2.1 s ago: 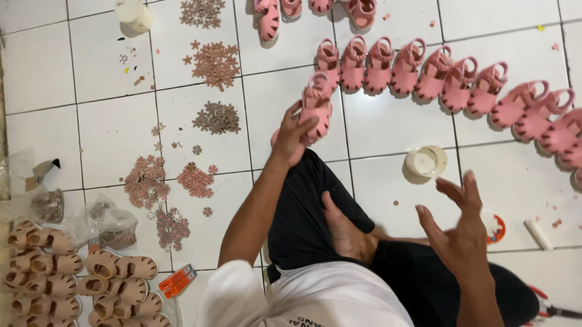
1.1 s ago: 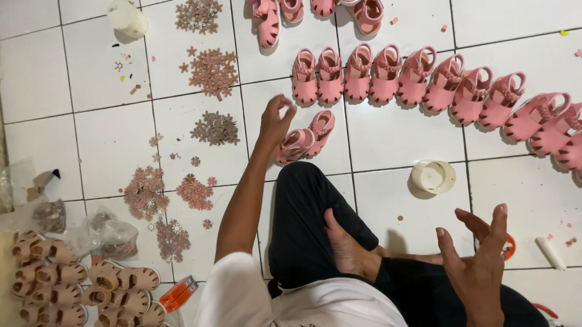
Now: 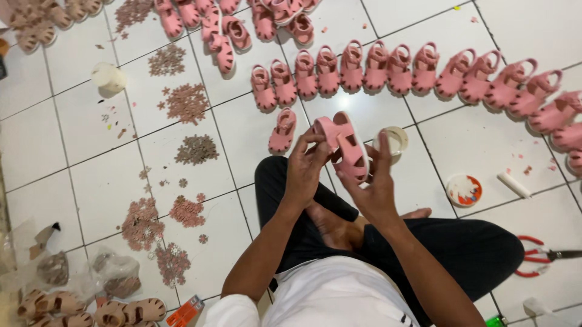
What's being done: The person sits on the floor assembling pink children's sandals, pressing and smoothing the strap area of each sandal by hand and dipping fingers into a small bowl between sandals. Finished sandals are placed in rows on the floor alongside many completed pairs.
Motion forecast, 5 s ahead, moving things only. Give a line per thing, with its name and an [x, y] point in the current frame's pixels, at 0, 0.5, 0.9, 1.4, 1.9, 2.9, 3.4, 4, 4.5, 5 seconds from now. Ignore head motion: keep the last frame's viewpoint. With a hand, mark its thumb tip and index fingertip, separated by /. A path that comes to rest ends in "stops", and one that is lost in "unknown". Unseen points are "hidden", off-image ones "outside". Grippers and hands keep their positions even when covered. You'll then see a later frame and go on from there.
pink child's sandal: [346, 147] [389, 147] [355, 158] [362, 160] [380, 178] [376, 200] [362, 186] [382, 184] [385, 196] [386, 199]
left hand: [324, 145]/[328, 142] [376, 170]/[365, 151] [359, 178]/[346, 172] [356, 204]/[354, 175] [362, 215]/[374, 180] [356, 229]/[374, 198] [335, 221]/[350, 193] [357, 212]/[378, 182] [363, 222]/[390, 191] [364, 223]/[389, 193]
right hand: [340, 177]/[384, 132] [363, 171]/[425, 145] [392, 169]/[402, 152] [387, 161]/[391, 160] [405, 200]/[388, 182] [426, 196]/[400, 186] [378, 167]/[391, 152] [424, 222]/[396, 186] [414, 238]/[396, 195] [410, 238]/[396, 195]

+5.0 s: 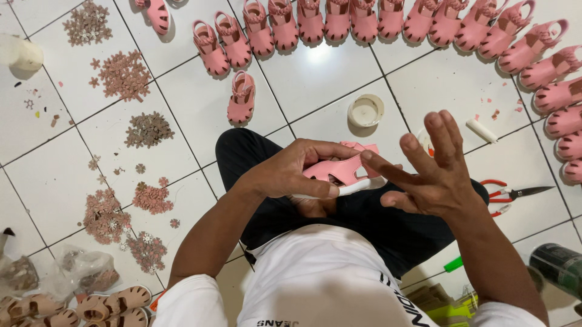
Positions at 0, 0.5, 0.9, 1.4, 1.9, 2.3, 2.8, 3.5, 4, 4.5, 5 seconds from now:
pink child's sandal: [344, 171] [348, 172] [346, 170] [318, 165] [320, 160] [330, 145] [336, 148] [327, 120] [287, 117] [301, 104] [316, 115]
left hand: [331, 191]/[357, 154] [331, 196]/[360, 161] [331, 197]/[355, 161] [323, 167]/[329, 162] [320, 169]/[312, 164] [327, 154]/[325, 153] [333, 178]/[336, 145] [322, 96]/[320, 89] [265, 90]/[280, 91] [284, 84]/[290, 80] [309, 97]/[303, 94]
right hand: [378, 201]/[363, 157] [404, 194]/[372, 146] [387, 150]/[396, 112] [350, 151]/[370, 102] [345, 154]/[354, 111] [356, 145]/[372, 107] [366, 138]/[373, 108] [360, 151]/[386, 116] [343, 133]/[356, 116] [357, 140]/[365, 131] [356, 166]/[350, 148]

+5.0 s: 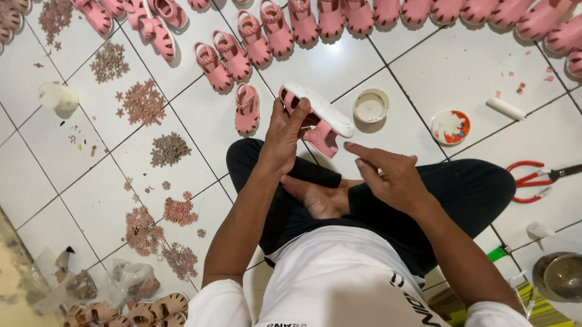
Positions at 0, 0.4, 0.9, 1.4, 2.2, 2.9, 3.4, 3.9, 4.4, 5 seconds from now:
pink child's sandal: [316, 116] [320, 120] [321, 120] [320, 119] [320, 117] [308, 118] [322, 121] [326, 125] [347, 134] [268, 120]
left hand: [304, 101]/[302, 97] [307, 104]/[306, 95] [311, 104]/[307, 93] [310, 104]/[305, 91] [308, 103]/[302, 88] [296, 104]/[294, 97] [309, 105]/[306, 93] [303, 109]/[307, 108] [347, 173]/[350, 146] [288, 137]/[263, 113]
right hand: [362, 164]/[353, 146] [347, 155]/[339, 143] [348, 157]/[339, 143] [349, 157]/[340, 143] [355, 159]/[342, 144] [364, 123]/[371, 117] [348, 155]/[338, 143] [341, 148]/[352, 121] [376, 111]/[383, 83] [385, 97]/[402, 61]

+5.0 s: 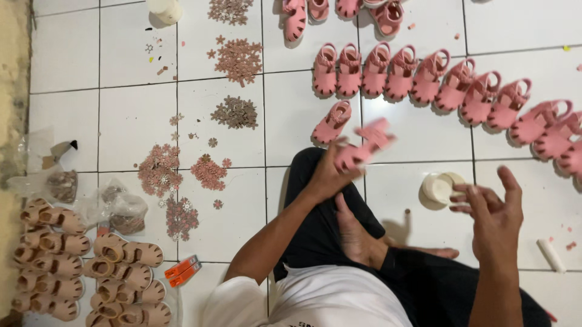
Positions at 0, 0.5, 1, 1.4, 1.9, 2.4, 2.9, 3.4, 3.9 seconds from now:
pink child's sandal: [363, 148] [307, 78] [303, 76] [306, 71] stops
pink child's sandal: [331, 123] [331, 123] [331, 123] [344, 129] [414, 179] [433, 210] [437, 213] [420, 207] [432, 215]
left hand: [363, 171]/[347, 136] [316, 103]/[279, 79] [319, 102]/[287, 79] [336, 120]/[320, 102] [393, 174]/[405, 163] [409, 202]/[420, 188] [418, 250]/[440, 213] [399, 236]/[414, 198] [405, 243]/[425, 202]
right hand: [474, 190]/[501, 169] [415, 185]/[441, 153] [360, 153]/[365, 130] [351, 135]/[356, 100] [460, 186]/[521, 153] [453, 210]/[506, 175] [452, 198]/[482, 176] [416, 189]/[437, 178] [464, 215]/[455, 203]

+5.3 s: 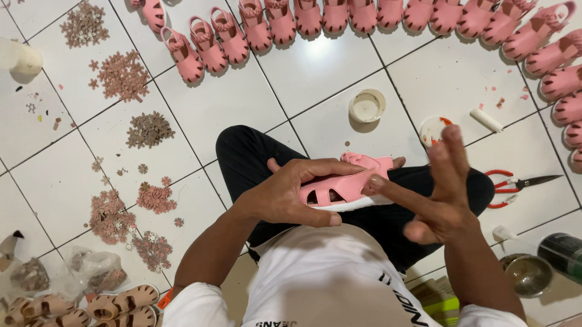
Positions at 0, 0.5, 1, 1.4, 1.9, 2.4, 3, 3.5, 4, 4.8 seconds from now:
pink child's sandal: [349, 183] [347, 178] [347, 171] [343, 154] [343, 161] [339, 148] [313, 134] [294, 121] [299, 121] [319, 131]
left hand: [334, 224]/[362, 173] [334, 217]/[357, 165] [340, 213]/[354, 164] [338, 174]/[334, 166] [337, 168]/[343, 171] [335, 170]/[332, 164] [292, 105]/[304, 99] [257, 92]/[285, 87] [260, 93]/[289, 83] [293, 109]/[302, 90]
right hand: [415, 235]/[380, 177] [420, 229]/[381, 169] [388, 157]/[407, 110] [369, 156]/[399, 110] [363, 169]/[395, 131] [367, 140]/[374, 108] [365, 132]/[380, 103] [352, 125]/[365, 110] [361, 131]/[370, 120] [352, 172]/[348, 164]

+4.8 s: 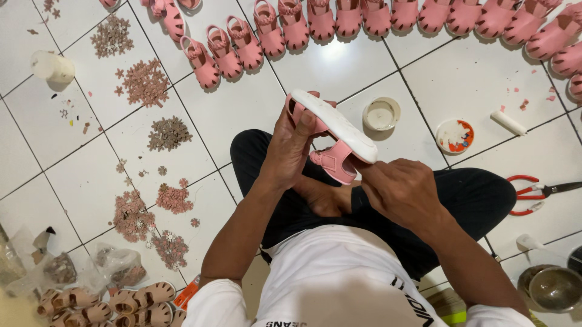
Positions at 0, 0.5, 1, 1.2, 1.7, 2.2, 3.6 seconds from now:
pink child's sandal: [332, 134] [335, 136] [321, 128] [319, 129] [325, 129] [336, 131] [348, 130]
left hand: [306, 113]/[316, 94] [309, 115]/[319, 94] [287, 108]/[306, 83] [283, 110]/[301, 85] [295, 107]/[307, 86] [312, 112]/[318, 88] [312, 130]/[302, 106]
right hand: [366, 176]/[361, 168] [364, 178]/[358, 169] [377, 130]/[385, 117] [379, 132]/[387, 129] [380, 160]/[378, 145] [364, 174]/[357, 165] [375, 131]/[398, 92]

